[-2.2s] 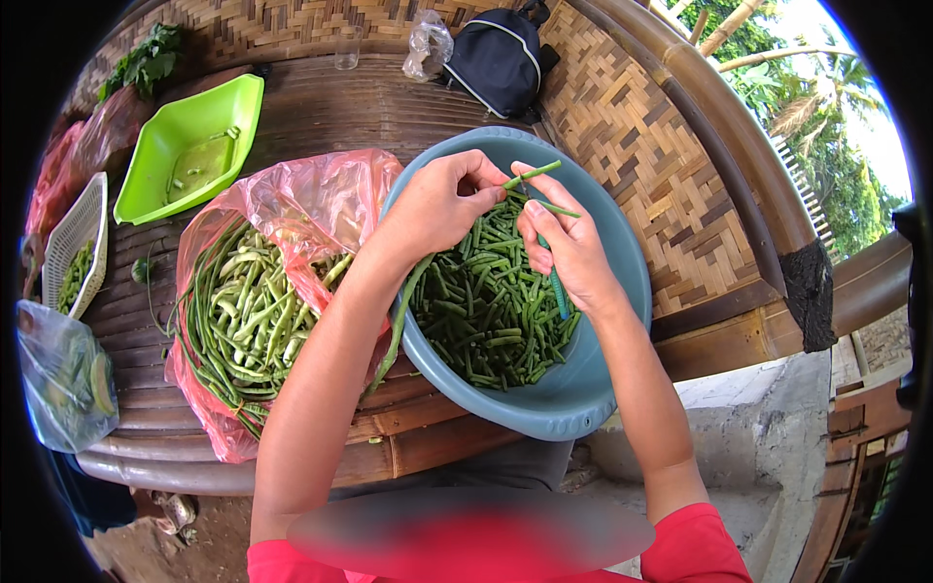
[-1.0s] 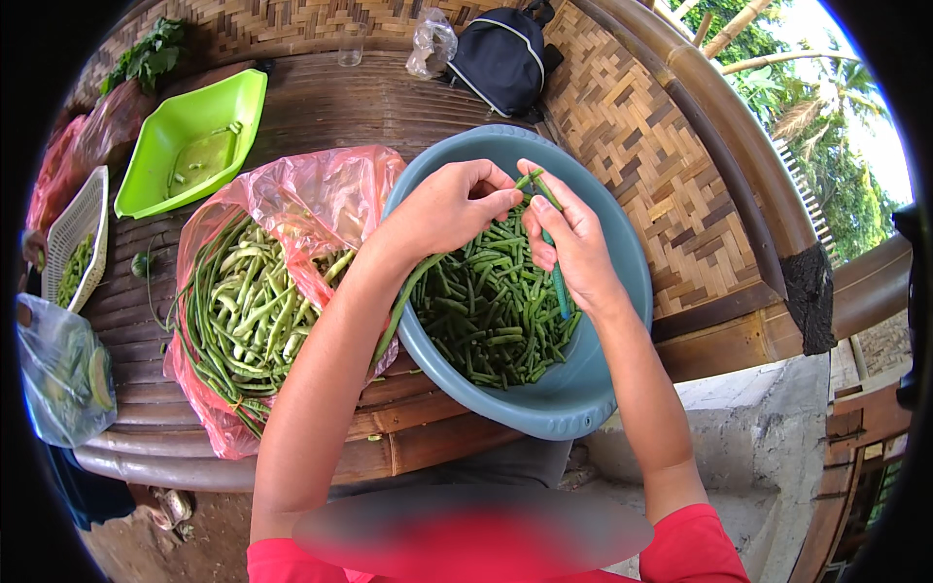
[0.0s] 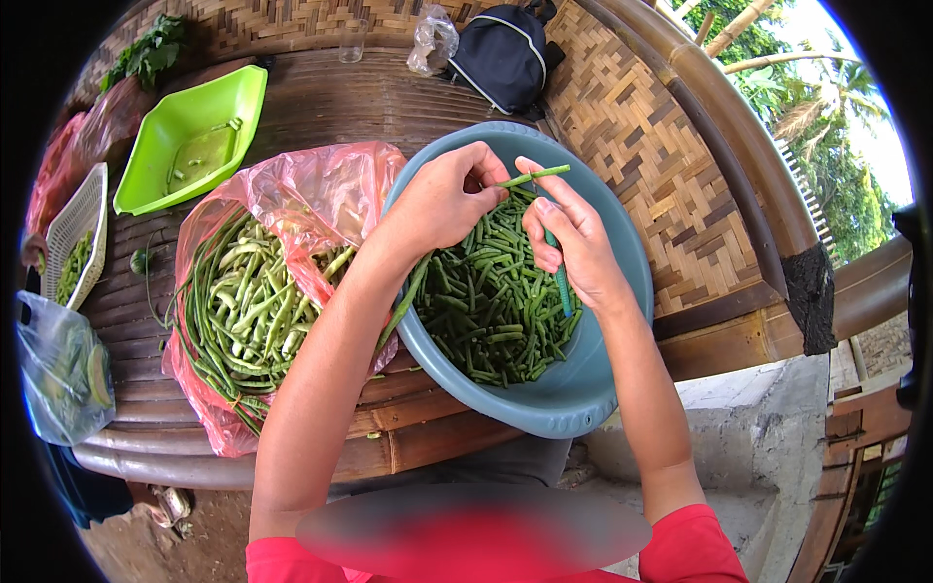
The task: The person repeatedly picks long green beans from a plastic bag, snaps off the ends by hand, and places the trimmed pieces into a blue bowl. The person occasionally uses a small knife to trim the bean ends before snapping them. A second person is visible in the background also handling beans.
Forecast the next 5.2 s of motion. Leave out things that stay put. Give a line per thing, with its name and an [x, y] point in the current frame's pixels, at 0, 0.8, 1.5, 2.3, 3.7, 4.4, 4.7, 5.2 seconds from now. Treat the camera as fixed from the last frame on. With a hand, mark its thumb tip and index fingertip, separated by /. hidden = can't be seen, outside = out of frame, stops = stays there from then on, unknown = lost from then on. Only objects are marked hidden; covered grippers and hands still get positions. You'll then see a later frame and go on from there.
long green bean: [424, 262] [425, 263] [435, 258] [435, 262] [450, 257] [447, 260] [452, 259] [459, 257]
left hand: [502, 194]/[497, 188] [504, 197]/[493, 193] [513, 196]/[508, 196] [505, 200]/[497, 197] [515, 195]/[511, 199] [509, 206]/[500, 202] [518, 197]/[512, 208] [521, 200]/[514, 215]

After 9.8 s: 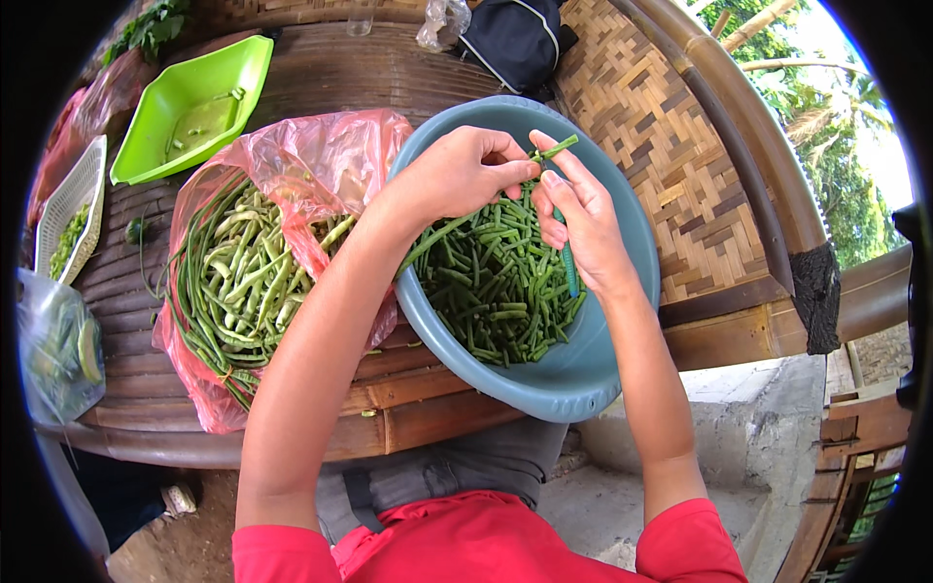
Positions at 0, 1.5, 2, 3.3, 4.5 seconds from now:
long green bean: [465, 219] [532, 157] [535, 154] [531, 159] [542, 153]

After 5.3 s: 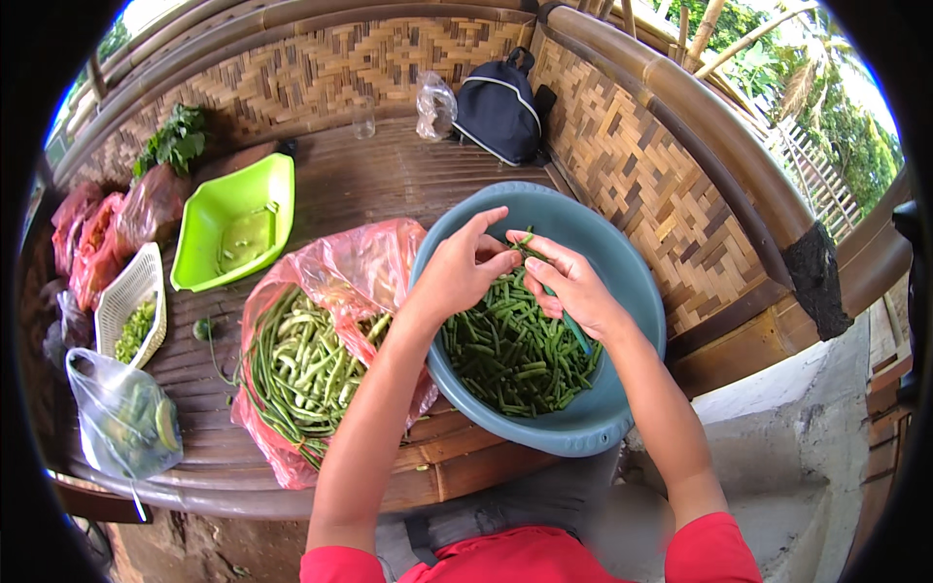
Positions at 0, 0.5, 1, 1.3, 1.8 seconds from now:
left hand: [511, 255]/[501, 210] [508, 282]/[502, 255] [512, 278]/[512, 262] [510, 272]/[512, 269] [506, 263]/[513, 265]

